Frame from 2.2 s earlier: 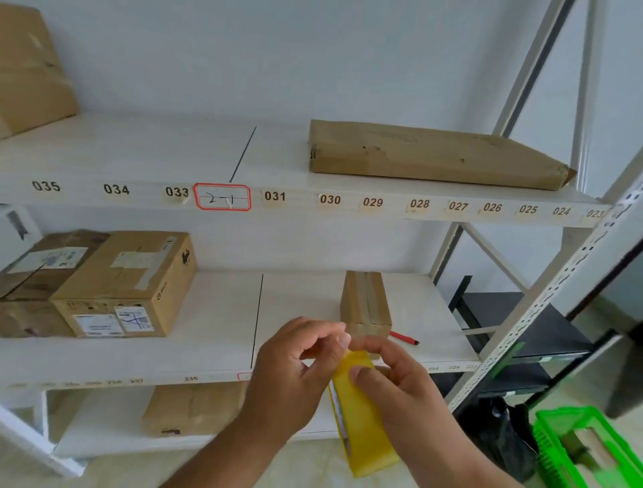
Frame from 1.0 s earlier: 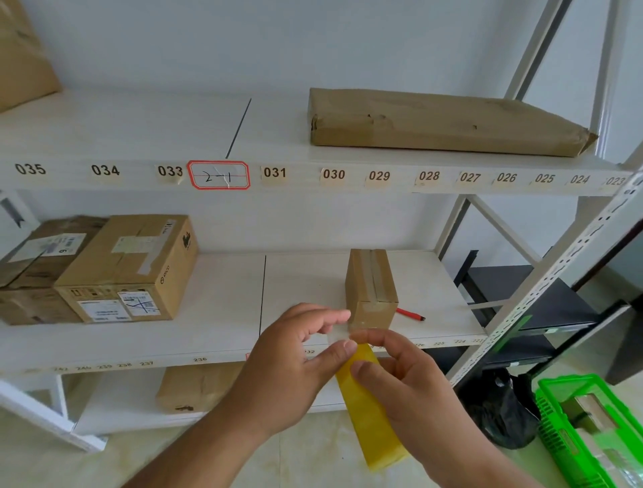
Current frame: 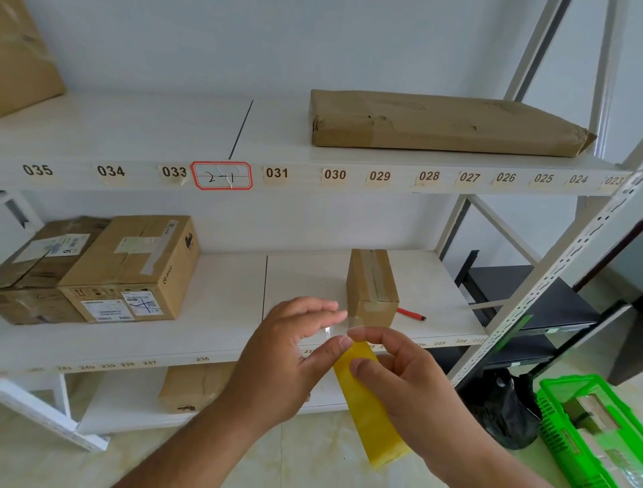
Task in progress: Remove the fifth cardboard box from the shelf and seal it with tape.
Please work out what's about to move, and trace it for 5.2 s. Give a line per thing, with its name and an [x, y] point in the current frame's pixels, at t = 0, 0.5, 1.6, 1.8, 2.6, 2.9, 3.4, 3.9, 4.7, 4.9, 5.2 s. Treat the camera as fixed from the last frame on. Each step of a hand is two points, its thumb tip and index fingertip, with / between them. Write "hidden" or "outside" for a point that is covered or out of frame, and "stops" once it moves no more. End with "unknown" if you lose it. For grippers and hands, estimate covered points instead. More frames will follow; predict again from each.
yellow tape roll: [370, 408] [371, 409] [359, 406] [360, 403] [314, 362] [295, 328] [245, 300] [256, 294] stops
small taped cardboard box: [372, 288] [372, 288] [372, 288] [372, 288] [372, 288] [372, 288] [372, 288] [378, 267] [378, 284] [376, 282] [379, 274]
left hand: [349, 337]/[349, 310] [352, 341]/[352, 325] [358, 328]/[353, 342] [357, 328]/[349, 341] [304, 331]/[318, 349] [291, 311]/[285, 339] [257, 320]/[247, 316] [377, 281]/[362, 285] [371, 290]/[360, 283] [368, 282]/[357, 275] [359, 275]/[360, 281]
right hand: [353, 353]/[346, 334] [353, 351]/[345, 335] [351, 370]/[359, 317] [352, 375]/[360, 319] [316, 356]/[321, 340] [337, 312]/[333, 330] [406, 293]/[402, 288] [378, 276]/[369, 275] [371, 249]/[372, 254] [373, 265]/[374, 251] [385, 296]/[370, 279]

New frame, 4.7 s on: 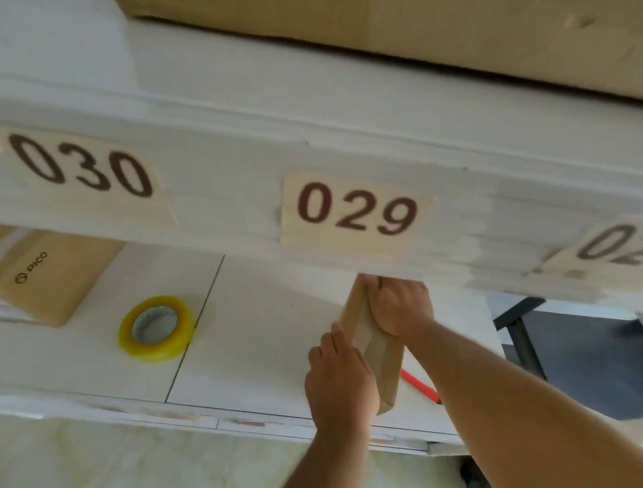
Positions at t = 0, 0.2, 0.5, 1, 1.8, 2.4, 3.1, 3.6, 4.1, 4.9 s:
small taped cardboard box: [372, 340] [369, 340] [374, 334] [373, 340] [413, 402] outside outside hidden hidden hidden
left hand: [356, 356]/[341, 335] [351, 346]/[338, 323] [338, 330]/[340, 335] [341, 328]/[340, 327] [369, 397]/[380, 401] outside unknown
right hand: [374, 279]/[376, 282] [369, 311]/[379, 281] [372, 390]/[353, 349] [351, 387]/[387, 341] outside/[476, 428] outside unknown

